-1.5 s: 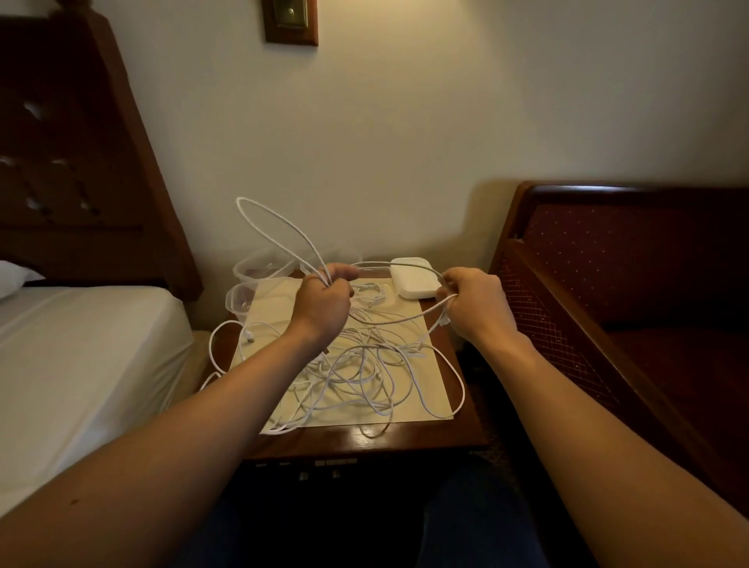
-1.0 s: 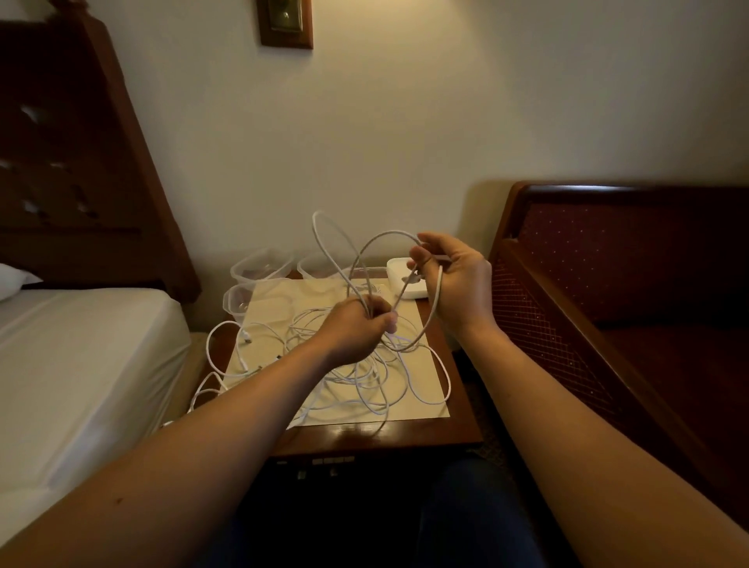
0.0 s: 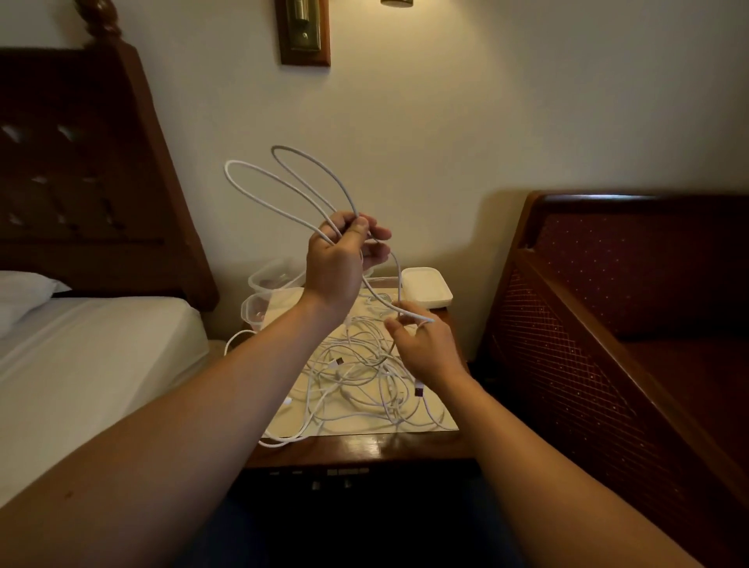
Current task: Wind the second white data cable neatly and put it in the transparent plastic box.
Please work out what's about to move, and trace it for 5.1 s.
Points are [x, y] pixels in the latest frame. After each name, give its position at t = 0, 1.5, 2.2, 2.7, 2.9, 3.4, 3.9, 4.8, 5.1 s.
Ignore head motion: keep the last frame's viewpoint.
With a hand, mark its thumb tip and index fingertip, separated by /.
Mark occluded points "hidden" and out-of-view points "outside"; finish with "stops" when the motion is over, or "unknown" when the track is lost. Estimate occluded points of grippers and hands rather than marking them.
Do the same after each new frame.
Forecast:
white data cable: [339, 228] [388, 262] [352, 391] [374, 390] [382, 412] [399, 477] [397, 492] [378, 544] [418, 524]
left hand: [358, 225]/[373, 226] [406, 303]/[412, 318] [338, 351]/[309, 374] [334, 395]/[358, 387] [342, 398]/[359, 403] [382, 455]/[393, 478] [400, 518]/[403, 510] [388, 467]/[394, 480] [388, 505]/[413, 546]
right hand: [389, 318]/[390, 305] [421, 233]/[431, 223] [391, 398]/[398, 407] [405, 362]/[404, 403] [406, 387]/[399, 436] [434, 381]/[373, 394] [384, 425]/[384, 427] [397, 451]/[386, 527] [447, 424]/[396, 464]

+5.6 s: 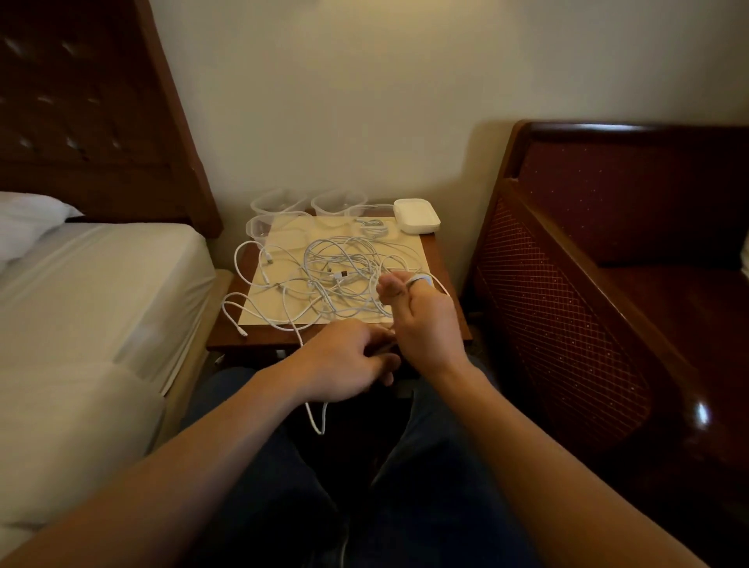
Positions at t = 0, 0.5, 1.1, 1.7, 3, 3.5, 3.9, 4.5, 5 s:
white data cable: [404, 307] [381, 351] [392, 308] [387, 325] [389, 289] [394, 278] [370, 301] [393, 278] [406, 277]
left hand: [397, 354]/[410, 356] [362, 312]/[364, 321] [390, 351]/[406, 343] [360, 281]/[361, 290] [352, 285]/[372, 269] [377, 334]/[385, 335] [354, 303]/[353, 302] [370, 280]/[374, 292] [377, 312]/[381, 313]
right hand: [387, 273]/[379, 282] [369, 302]/[357, 363] [397, 257]/[370, 286] [394, 270]/[379, 309] [399, 242]/[377, 260] [394, 249]/[365, 272] [362, 279]/[370, 327] [415, 225]/[382, 245] [372, 274]/[385, 304]

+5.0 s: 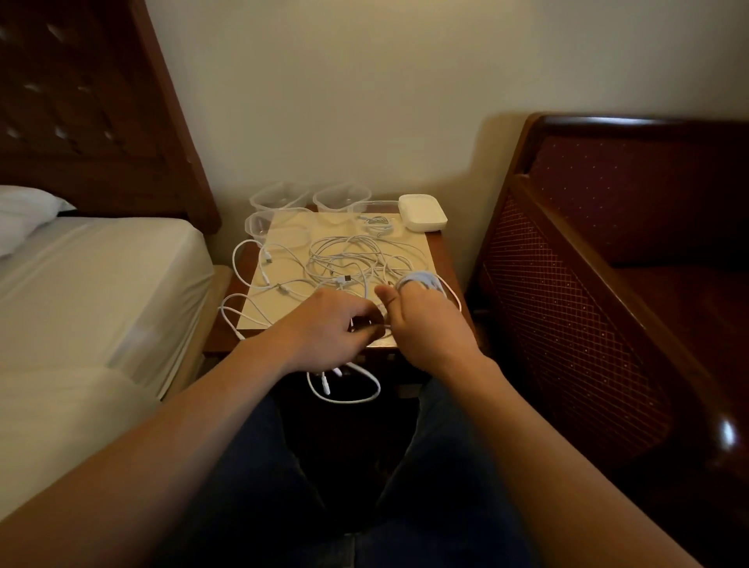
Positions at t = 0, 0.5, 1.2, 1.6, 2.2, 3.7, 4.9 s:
white data cable: [415, 287] [390, 332] [377, 334] [367, 334] [362, 324] [372, 321] [369, 326]
left hand: [384, 325]/[389, 325] [367, 303]/[383, 306] [354, 300]/[361, 314] [346, 299]/[352, 302] [352, 290]/[347, 292] [353, 290]/[364, 298] [351, 321]/[365, 308]
right hand: [379, 283]/[392, 315] [390, 286]/[370, 341] [381, 273]/[350, 317] [372, 303]/[351, 318] [372, 311]/[364, 311] [382, 290]/[361, 320] [385, 309]/[377, 328]

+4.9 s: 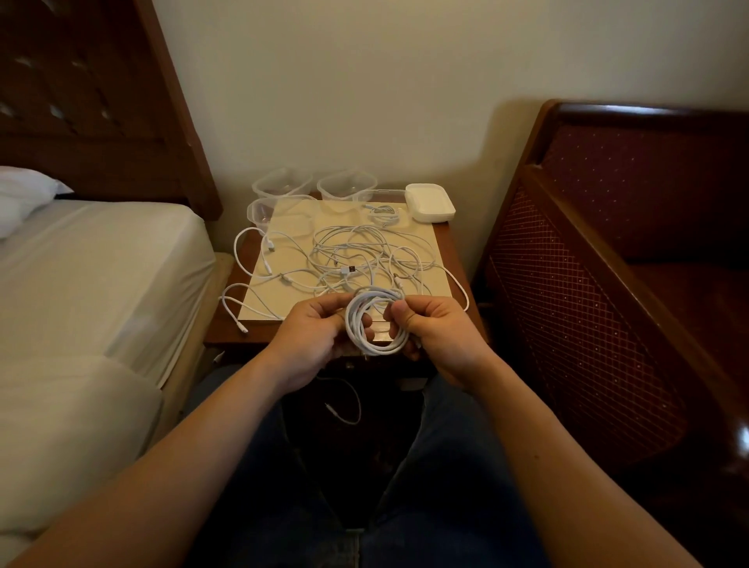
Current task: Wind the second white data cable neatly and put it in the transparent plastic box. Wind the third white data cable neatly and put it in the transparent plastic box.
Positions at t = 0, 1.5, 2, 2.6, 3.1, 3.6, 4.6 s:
white data cable: [376, 321] [380, 311] [386, 260] [387, 201] [387, 186] [384, 196] [374, 195]
left hand: [357, 315]/[372, 302] [353, 300]/[370, 300] [361, 249]/[375, 248] [365, 206]/[374, 205] [364, 189]/[359, 185] [354, 230]/[352, 223] [354, 232]/[352, 225]
right hand: [393, 304]/[385, 324] [399, 304]/[394, 323] [405, 261]/[395, 269] [403, 214]/[391, 215] [402, 189]/[396, 197] [397, 196]/[395, 198] [379, 176]/[387, 193]

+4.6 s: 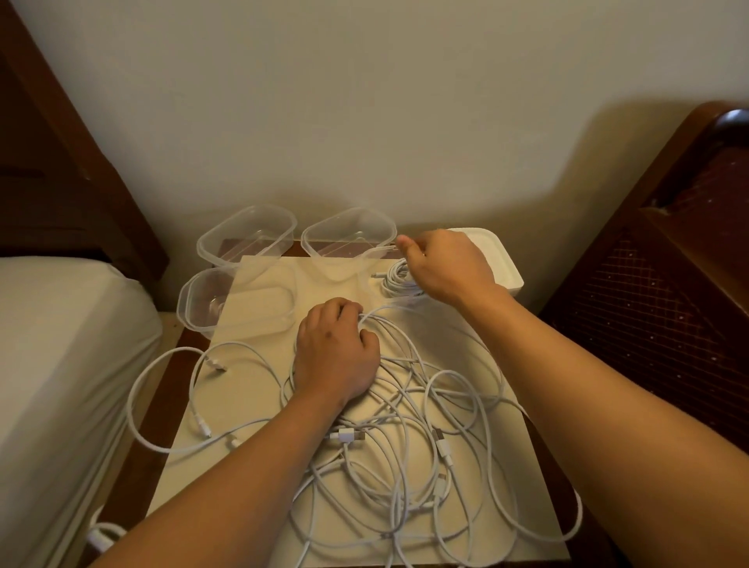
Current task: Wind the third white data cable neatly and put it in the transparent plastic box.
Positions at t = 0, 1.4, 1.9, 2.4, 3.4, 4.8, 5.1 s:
white data cable: [398, 279] [422, 293] stops
white data cable: hidden [443, 329] [424, 299] [464, 295] [287, 332] [505, 304] [360, 272]
left hand: [362, 328]/[358, 310] [354, 361]/[370, 355] [464, 447]/[448, 386] [391, 405]/[396, 377] [212, 315]/[235, 323] [469, 343]/[447, 271] [373, 289]/[397, 309]
right hand: [405, 235]/[416, 260] [503, 342]/[496, 342] [483, 316]/[485, 322] [545, 310]/[546, 315] [478, 412]/[484, 396] [556, 78]/[510, 63] [437, 336]/[445, 271]

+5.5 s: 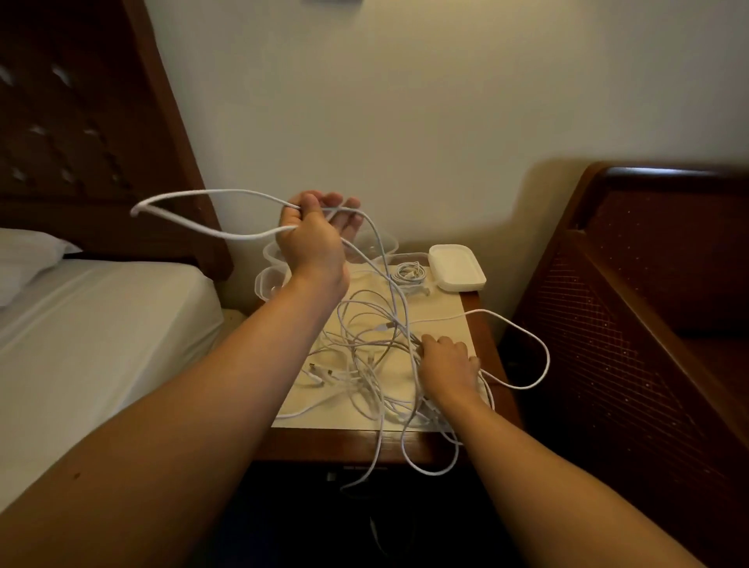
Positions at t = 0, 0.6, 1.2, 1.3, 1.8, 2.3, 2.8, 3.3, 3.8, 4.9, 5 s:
white data cable: [304, 223] [314, 244] [360, 241] [377, 234] [398, 246] [371, 276] [355, 385] [319, 486] [300, 531] [378, 541] [367, 539]
left hand: [307, 201]/[323, 198] [327, 226]/[342, 222] [384, 288]/[383, 294] [365, 318]/[362, 329] [358, 276]/[357, 287] [334, 165]/[363, 200] [372, 273]/[403, 359] [337, 343]/[369, 462] [272, 323]/[304, 386] [355, 461]/[370, 483] [342, 459]/[362, 475]
right hand: [429, 352]/[423, 346] [388, 299]/[381, 285] [407, 232]/[400, 234] [437, 205]/[428, 205] [430, 194]/[422, 199] [421, 234]/[393, 255] [426, 311]/[404, 316] [437, 395]/[414, 394] [392, 487]/[394, 514] [446, 435]/[416, 430] [429, 454]/[398, 455]

